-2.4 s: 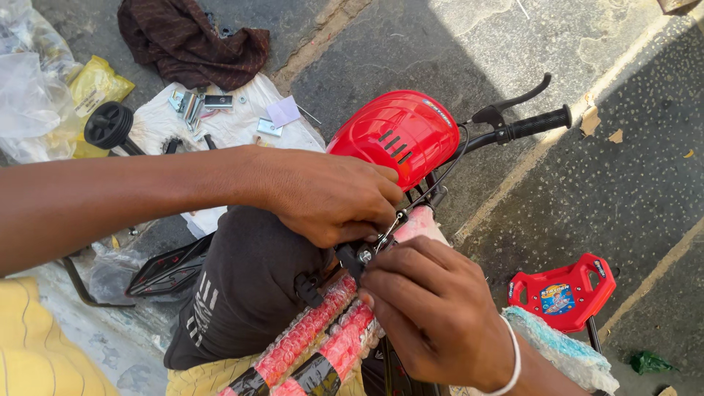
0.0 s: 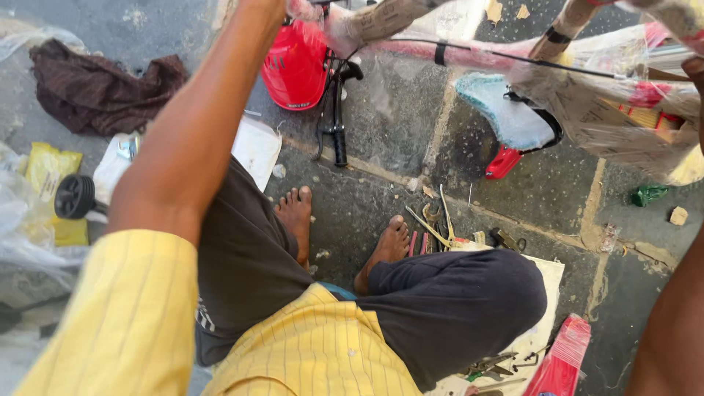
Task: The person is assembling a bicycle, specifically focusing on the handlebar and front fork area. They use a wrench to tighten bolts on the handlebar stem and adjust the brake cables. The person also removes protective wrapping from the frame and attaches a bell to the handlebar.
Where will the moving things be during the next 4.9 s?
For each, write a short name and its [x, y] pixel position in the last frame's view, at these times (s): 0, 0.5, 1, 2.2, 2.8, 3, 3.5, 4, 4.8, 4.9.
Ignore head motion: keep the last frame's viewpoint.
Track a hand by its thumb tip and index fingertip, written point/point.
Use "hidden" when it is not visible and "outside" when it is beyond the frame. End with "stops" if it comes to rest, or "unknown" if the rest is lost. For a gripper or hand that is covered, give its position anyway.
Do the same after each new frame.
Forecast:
red children's bicycle frame in protective wrapping: [528, 49] [480, 32] [467, 65] [450, 27] [446, 35] [405, 27] [436, 32] [421, 32] [428, 32] [426, 25]
right hand: [642, 76]/[667, 62] [511, 131]/[521, 122] [632, 89]/[655, 69] [601, 126]/[605, 126] [552, 87]/[554, 83] [546, 92]/[546, 81] [558, 117]/[574, 85] [540, 120]/[543, 106] [556, 88]/[590, 67] [557, 87]/[574, 63]

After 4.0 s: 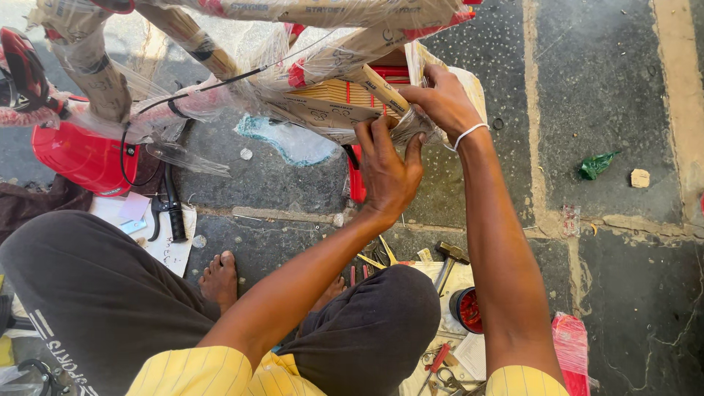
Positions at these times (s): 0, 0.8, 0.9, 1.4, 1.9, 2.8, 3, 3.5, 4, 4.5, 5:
red children's bicycle frame in protective wrapping: [225, 68] [226, 66] [222, 61] [226, 66] [231, 62] [228, 59] [229, 45] [218, 47] [198, 39] [204, 31] [196, 45]
left hand: [419, 137]/[389, 116] [396, 114]/[399, 88] [398, 110]/[395, 87] [409, 119]/[401, 82] [398, 121]/[400, 96] [408, 127]/[405, 95] [407, 129]/[402, 96] [416, 126]/[398, 95] [424, 26]/[430, 16] [420, 38]/[418, 26] [403, 39]/[399, 33]
right hand: [402, 92]/[412, 76] [412, 53]/[437, 18] [412, 52]/[425, 20] [422, 49]/[429, 39] [417, 99]/[442, 59] [435, 79]/[435, 70] [438, 69]/[433, 60] [435, 114]/[476, 58] [422, 68]/[473, 53] [425, 65]/[471, 62] [429, 67]/[470, 66]

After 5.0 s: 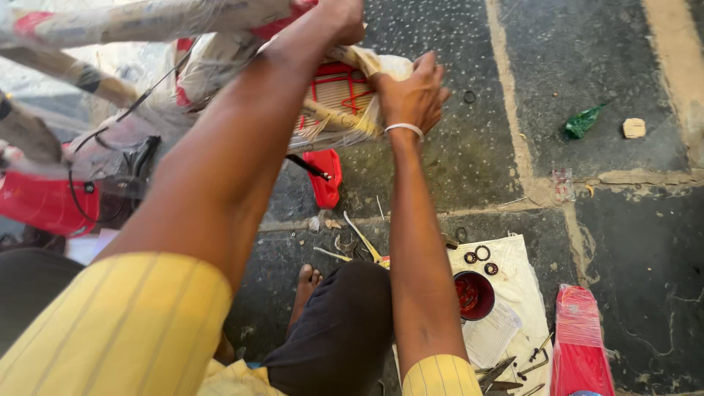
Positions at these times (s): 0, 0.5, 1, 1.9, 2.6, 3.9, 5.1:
red children's bicycle frame in protective wrapping: [137, 97] [143, 89] [151, 93] [151, 107] [144, 111] [160, 120] [140, 113]
left hand: [353, 49]/[349, 43] [369, 40]/[364, 33] [363, 44]/[356, 36] [378, 59]/[365, 48] [362, 51]/[368, 48] [369, 63]/[375, 62] [186, 264]/[186, 232]
right hand: [374, 76]/[417, 67] [377, 62]/[413, 72] [386, 64]/[413, 61] [385, 53]/[397, 49] [383, 46]/[404, 41] [400, 149]/[386, 125] [481, 275]/[491, 265]

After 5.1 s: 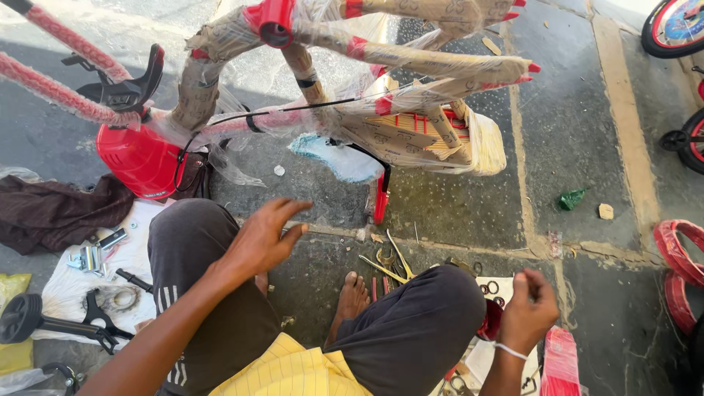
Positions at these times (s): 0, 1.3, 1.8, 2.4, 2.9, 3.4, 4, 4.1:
red children's bicycle frame in protective wrapping: [321, 105] [288, 114] [285, 119] [281, 127] [275, 126] [294, 129] [295, 121] [294, 119]
thin metal hand tool: hidden hidden hidden hidden hidden [361, 251] [346, 157] [345, 157]
right hand: [516, 276]/[522, 270] [425, 71]/[440, 90] unknown

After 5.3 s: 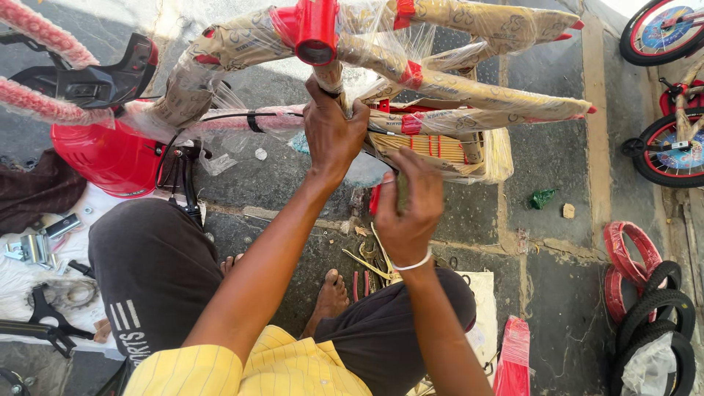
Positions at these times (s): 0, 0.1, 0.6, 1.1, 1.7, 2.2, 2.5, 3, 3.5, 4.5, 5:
red children's bicycle frame in protective wrapping: [332, 97] [335, 94] [364, 137] stops
black caliper brake: [13, 381] [13, 381] [13, 381] [13, 381] outside outside [186, 321] [304, 279] [314, 283] [322, 279] [319, 280]
thin metal hand tool: [381, 157] [389, 164] [331, 261] [344, 283] [346, 312] [322, 292] hidden hidden hidden hidden hidden
small silver nut: hidden hidden hidden hidden hidden hidden [154, 358] [318, 300] [320, 303] stops
left hand: [358, 102]/[319, 77] [356, 100]/[322, 76] [269, 191]/[231, 158] outside outside outside [98, 395]/[111, 349] [310, 302]/[304, 283] [311, 306]/[310, 280] [312, 311]/[319, 283] [311, 310]/[316, 282]
right hand: [391, 177]/[399, 157] [401, 181]/[407, 161] [347, 284]/[342, 269] [352, 310]/[351, 293] [341, 314]/[341, 298] [328, 299]/[326, 282] [304, 321]/[298, 303] [329, 300]/[320, 302] [334, 302]/[324, 299] [330, 301]/[321, 291] [326, 305]/[320, 293]

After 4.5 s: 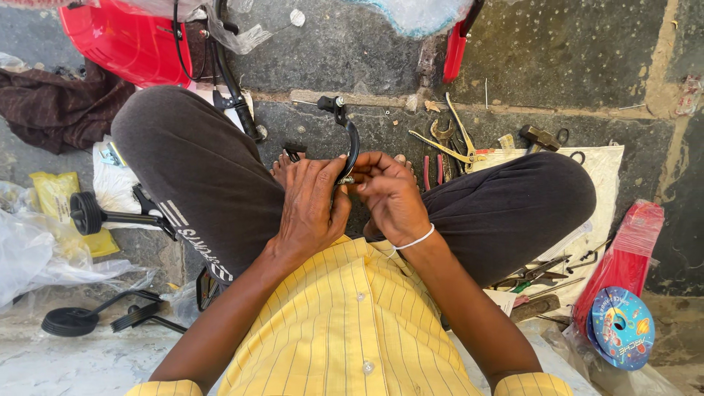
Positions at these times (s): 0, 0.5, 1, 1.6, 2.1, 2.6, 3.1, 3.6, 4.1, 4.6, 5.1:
black caliper brake: [343, 154] [342, 154] [340, 154] [437, 103] [520, 31] [415, 96] [387, 100] [380, 107] [486, 3] outside outside
left hand: [340, 189]/[343, 157] [339, 188]/[341, 157] [339, 184]/[337, 152] [411, 97]/[424, 73] [504, 62]/[511, 30] [385, 108]/[399, 92] [364, 118]/[376, 97] [354, 118]/[367, 98] outside outside outside
right hand: [364, 176]/[353, 164] [361, 181]/[353, 167] [372, 158]/[356, 165] [514, 131]/[489, 124] [668, 56]/[636, 37] outside outside outside [548, 63]/[530, 68] [501, 73]/[497, 75] [470, 72]/[479, 81]

